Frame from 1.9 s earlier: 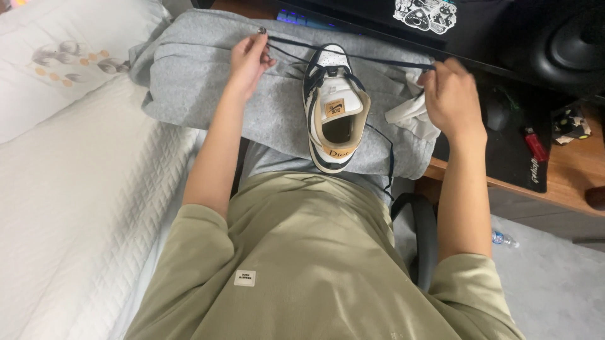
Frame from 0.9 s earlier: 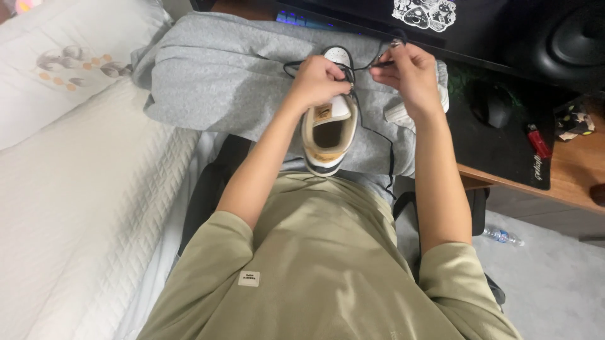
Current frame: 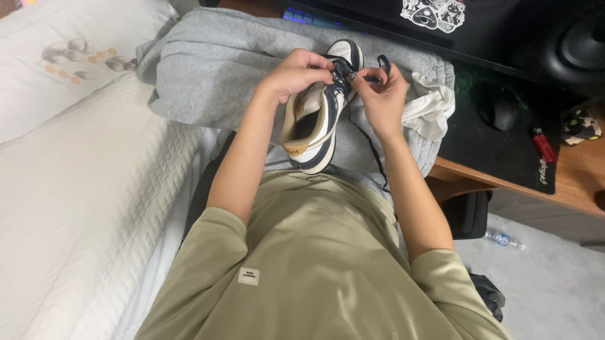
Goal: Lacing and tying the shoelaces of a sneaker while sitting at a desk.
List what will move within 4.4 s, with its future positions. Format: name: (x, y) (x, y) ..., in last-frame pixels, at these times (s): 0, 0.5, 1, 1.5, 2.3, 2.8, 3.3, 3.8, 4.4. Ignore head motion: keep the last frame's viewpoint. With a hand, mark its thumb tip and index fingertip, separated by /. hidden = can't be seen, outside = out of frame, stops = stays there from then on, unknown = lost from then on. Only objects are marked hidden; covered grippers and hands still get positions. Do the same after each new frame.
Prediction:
white and navy sneaker: (319, 110) (320, 109) (322, 112) (335, 113) stops
left hand: (332, 79)/(338, 75) (334, 78)/(337, 75) (341, 73)/(345, 79) (334, 76)/(333, 89) (347, 77)/(341, 80) (337, 68)/(339, 73) (346, 81)/(345, 90) (340, 83)/(344, 90) (332, 84)/(334, 85)
right hand: (355, 76)/(382, 85) (353, 77)/(379, 82) (355, 78)/(380, 84) (360, 77)/(383, 81) (367, 80)/(387, 79) (362, 81)/(382, 79) (359, 84)/(383, 79) (361, 80)/(382, 75) (376, 87)/(390, 78)

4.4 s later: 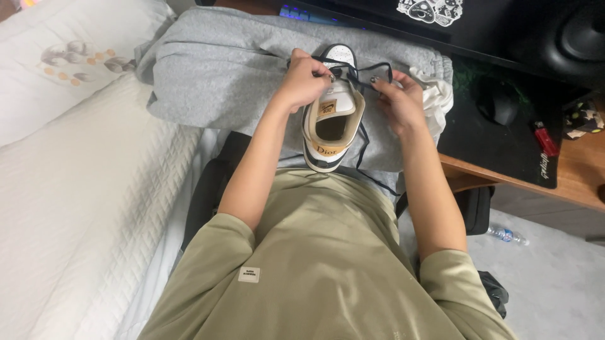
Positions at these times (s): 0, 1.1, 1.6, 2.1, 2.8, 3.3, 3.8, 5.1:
white and navy sneaker: (333, 110) (334, 108) (330, 107) (332, 109) (330, 111) (343, 88) (348, 110) (353, 108)
navy shoelace: (348, 72) (315, 74) (312, 77) (350, 77) (346, 76) (358, 49) (366, 74) (366, 72)
left hand: (330, 81)/(332, 82) (192, 62)/(189, 48) (82, 74)/(81, 70) (346, 79)/(344, 82) (334, 79)/(332, 80) (352, 50)/(356, 45) (347, 67)/(353, 68) (356, 68)/(361, 64)
right hand: (374, 83)/(388, 74) (371, 99)/(384, 98) (367, 99)/(380, 98) (366, 101)/(379, 99) (365, 99)/(377, 98) (382, 89)/(393, 91) (389, 99)/(402, 100) (391, 90)/(374, 66)

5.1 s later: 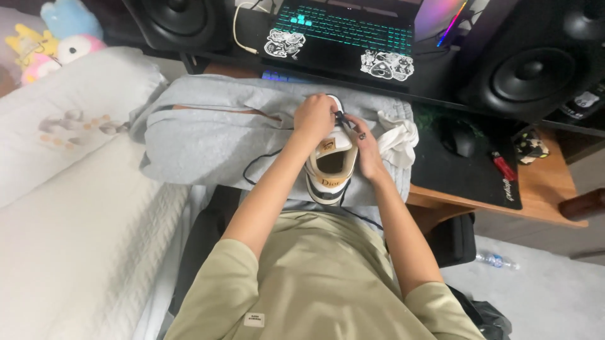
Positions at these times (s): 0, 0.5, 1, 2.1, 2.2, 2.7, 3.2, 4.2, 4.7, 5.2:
navy shoelace: (340, 118) (335, 117) (328, 118) (338, 118) (335, 118) (328, 118) (325, 121) (342, 115) (325, 118) (310, 114)
left hand: (331, 115)/(335, 112) (322, 115)/(323, 113) (322, 105)/(327, 103) (326, 125)/(325, 119) (319, 125)/(319, 115) (317, 119)/(316, 122) (327, 132)/(317, 122) (329, 146)/(333, 145) (306, 99)/(308, 111) (196, 93)/(205, 99)
right hand: (363, 132)/(346, 113) (359, 136)/(349, 126) (359, 136)/(350, 126) (353, 141)/(355, 141) (356, 142)/(359, 149) (354, 138)/(358, 149) (365, 126)/(357, 116) (377, 85)/(366, 98) (327, 72)/(326, 93) (328, 109)/(322, 104)

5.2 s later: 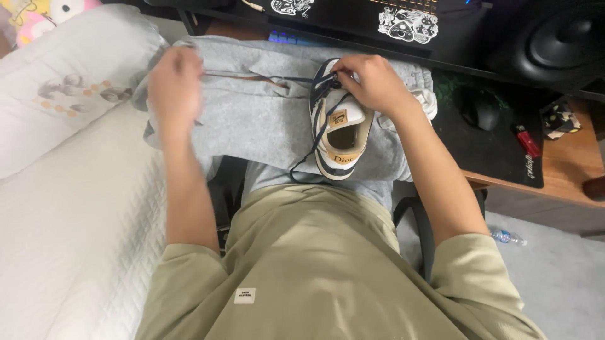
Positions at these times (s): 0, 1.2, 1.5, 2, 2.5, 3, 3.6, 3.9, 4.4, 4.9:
left hand: (196, 56)/(207, 64) (316, 83)/(313, 80) (297, 77)/(297, 72) (244, 63)/(248, 59) (272, 80)/(273, 49) (298, 64)/(302, 81) (275, 113)/(281, 123) (289, 113)/(296, 113) (305, 90)/(311, 84) (305, 91)/(315, 91)
right hand: (342, 76)/(335, 70) (335, 91)/(334, 84) (347, 60)/(348, 62) (350, 48)/(333, 45) (327, 30)/(310, 20) (322, 28)/(299, 16) outside/(365, 12) (355, 24)/(366, 27) (345, 97)/(330, 89) (327, 98)/(326, 92)

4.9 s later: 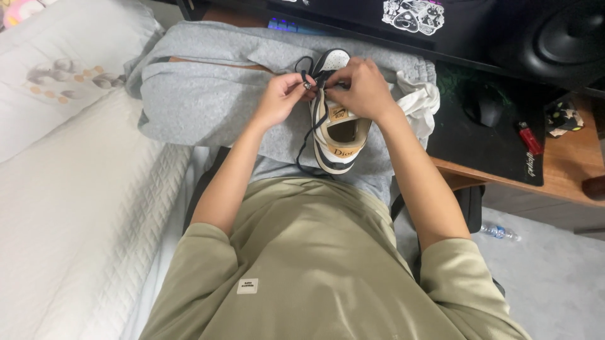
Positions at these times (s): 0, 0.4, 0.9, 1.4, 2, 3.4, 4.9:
left hand: (306, 85)/(315, 85) (304, 83)/(312, 84) (294, 80)/(303, 80) (304, 93)/(308, 98) (306, 86)/(315, 86) (313, 81)/(319, 71) (317, 83)/(314, 78)
right hand: (328, 91)/(327, 86) (330, 87)/(327, 87) (334, 87)/(330, 86) (336, 89)/(328, 87) (334, 88)/(326, 89) (331, 74)/(323, 80) (325, 79)/(325, 79)

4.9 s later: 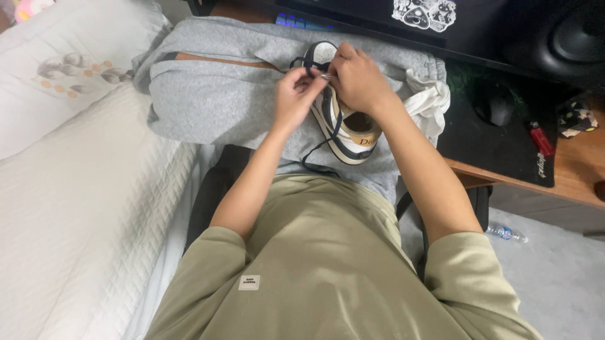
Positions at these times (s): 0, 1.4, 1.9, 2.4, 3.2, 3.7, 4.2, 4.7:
navy shoelace: (321, 72) (338, 71) (343, 71) (343, 74) (343, 83) (353, 84) (343, 92) (337, 89)
left hand: (325, 79)/(321, 74) (368, 139)/(369, 121) (368, 145)/(347, 141) (365, 140)/(337, 144) (353, 165)/(331, 162) stops
right hand: (332, 75)/(333, 75) (383, 61)/(378, 59) (569, 16)/(557, 22) (547, 49)/(548, 40) (363, 85)/(372, 93) (390, 81)/(393, 96) (378, 133)/(378, 134) (347, 102)/(356, 98)

